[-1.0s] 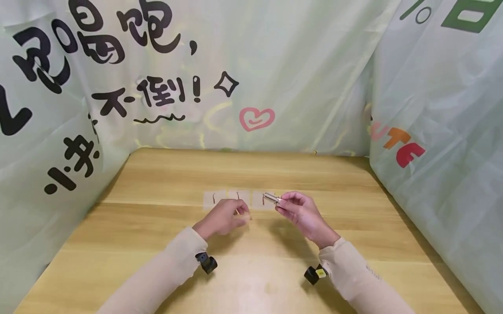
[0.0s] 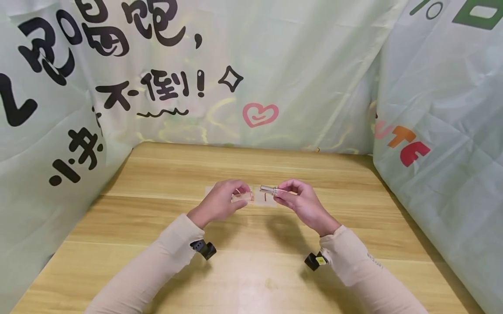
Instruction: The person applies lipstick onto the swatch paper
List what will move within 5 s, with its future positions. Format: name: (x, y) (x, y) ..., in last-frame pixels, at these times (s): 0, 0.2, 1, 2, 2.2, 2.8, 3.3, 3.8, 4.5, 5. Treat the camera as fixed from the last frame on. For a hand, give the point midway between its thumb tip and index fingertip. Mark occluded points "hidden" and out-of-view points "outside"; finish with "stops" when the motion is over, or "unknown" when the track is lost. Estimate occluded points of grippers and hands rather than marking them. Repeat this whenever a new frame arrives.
slim silver lipstick tube: (273, 190) (270, 191) (264, 193) (262, 194) (262, 194) (261, 195) (261, 195) (260, 196) (265, 194) (274, 192)
clear lipstick cap: (244, 196) (244, 195) (246, 195) (249, 197) (249, 197) (250, 197) (250, 197) (250, 197) (247, 195) (234, 192)
left hand: (253, 199) (253, 197) (257, 197) (260, 200) (261, 199) (261, 200) (262, 200) (263, 200) (260, 195) (247, 189)
right hand: (281, 192) (279, 192) (272, 192) (268, 193) (268, 193) (267, 193) (266, 195) (265, 195) (272, 195) (282, 194)

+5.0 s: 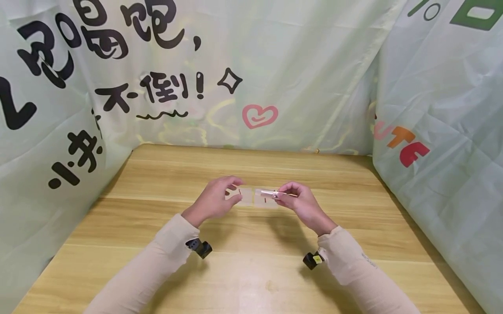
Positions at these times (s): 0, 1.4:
slim silver lipstick tube: (273, 194) (298, 192)
clear lipstick cap: (233, 194) (191, 204)
left hand: (247, 191) (202, 206)
right hand: (282, 195) (305, 194)

